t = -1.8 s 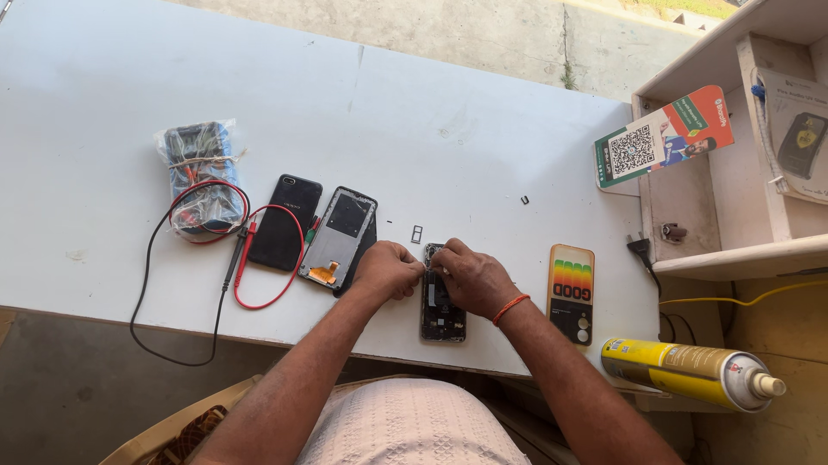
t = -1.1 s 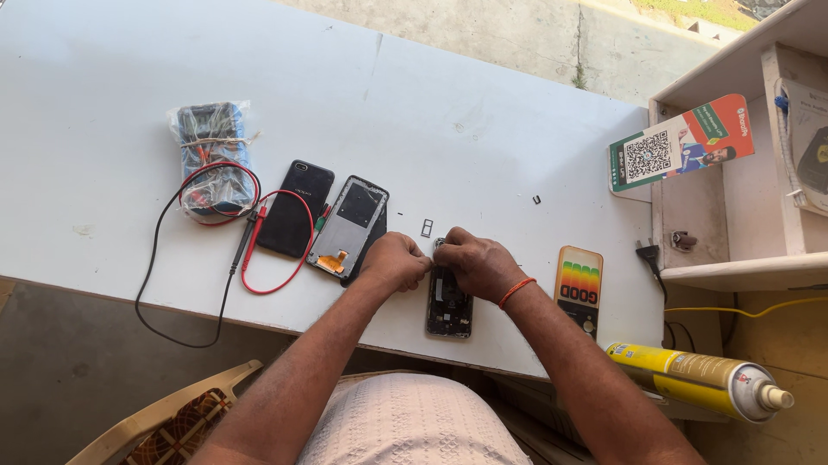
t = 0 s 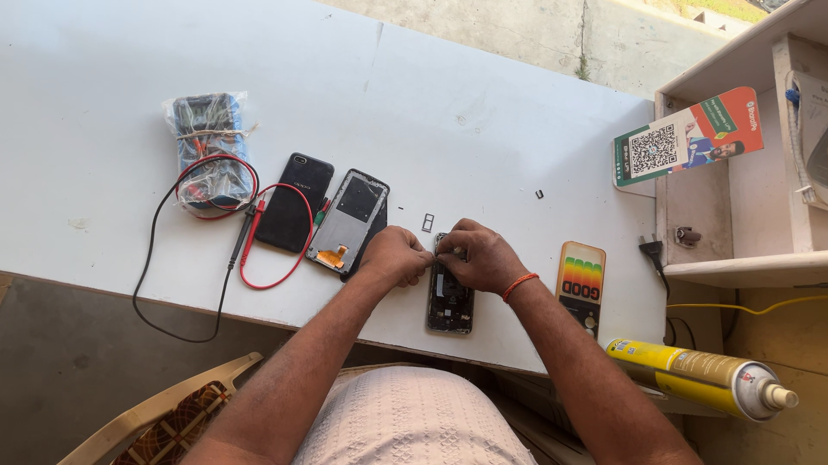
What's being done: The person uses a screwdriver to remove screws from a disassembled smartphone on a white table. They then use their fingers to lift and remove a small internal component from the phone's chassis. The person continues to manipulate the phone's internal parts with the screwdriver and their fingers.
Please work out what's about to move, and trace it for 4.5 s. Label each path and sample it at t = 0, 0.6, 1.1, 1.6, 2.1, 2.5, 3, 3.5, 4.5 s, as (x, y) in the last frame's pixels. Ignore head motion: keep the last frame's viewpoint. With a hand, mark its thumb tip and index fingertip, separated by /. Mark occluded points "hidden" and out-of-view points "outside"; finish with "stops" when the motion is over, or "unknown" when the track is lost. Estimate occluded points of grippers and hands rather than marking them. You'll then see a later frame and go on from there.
small blue-handled screwdriver: hidden hidden (512, 269) (500, 268) (475, 259) (474, 259) (474, 258) (464, 259) hidden
right hand: (443, 259)/(444, 257) (450, 247)/(448, 241) (523, 254)/(525, 247) (487, 272)/(514, 252) (459, 263)/(478, 247) (458, 263)/(476, 247) (457, 263)/(475, 246) (448, 262)/(464, 246) (439, 238)/(443, 231)

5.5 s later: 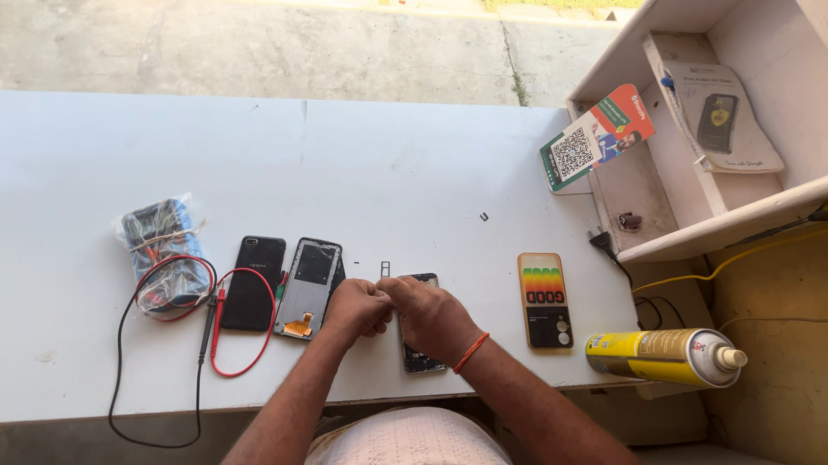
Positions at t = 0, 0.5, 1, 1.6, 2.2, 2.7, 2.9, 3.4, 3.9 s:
small blue-handled screwdriver: hidden hidden (416, 285) (419, 287) (421, 289) (482, 290) (472, 291) (465, 287) (465, 287)
left hand: (393, 301)/(386, 309) (392, 302)/(387, 309) (396, 301)/(390, 306) (399, 302)/(391, 307) (399, 302)/(391, 307) (396, 304)/(391, 309) (398, 303)/(390, 310) (406, 327)/(398, 310) (428, 322)/(422, 307)
right hand: (397, 301)/(387, 284) (394, 299)/(392, 288) (408, 291)/(416, 280) (408, 298)/(407, 295) (407, 292)/(422, 283) (482, 297)/(492, 291) (471, 304)/(484, 297) (428, 334)/(445, 303) (445, 312)/(439, 304)

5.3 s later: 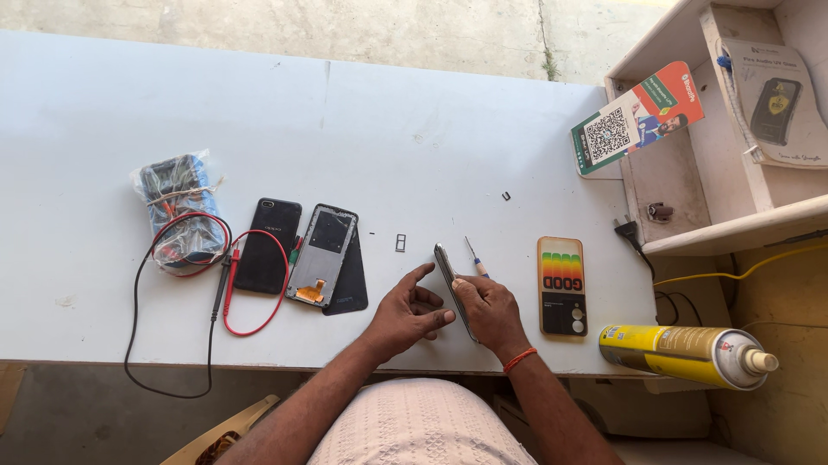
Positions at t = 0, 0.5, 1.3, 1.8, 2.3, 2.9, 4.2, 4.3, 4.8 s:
opened smartphone with exposed internals: (455, 292) (457, 293) (447, 283) (457, 289) (446, 292) (433, 292) stops
left hand: (452, 315)/(428, 265) (452, 311)/(430, 267) (438, 296)/(437, 271) (435, 290)/(429, 270) (425, 281)/(428, 268) (400, 279)/(433, 289) (410, 289)/(429, 282) stops
right hand: (459, 282)/(455, 283) (457, 281)/(454, 282) (448, 286)/(451, 282) (468, 275)/(460, 279) (456, 293)/(451, 280) (414, 328)/(429, 288) (416, 327)/(442, 278) stops

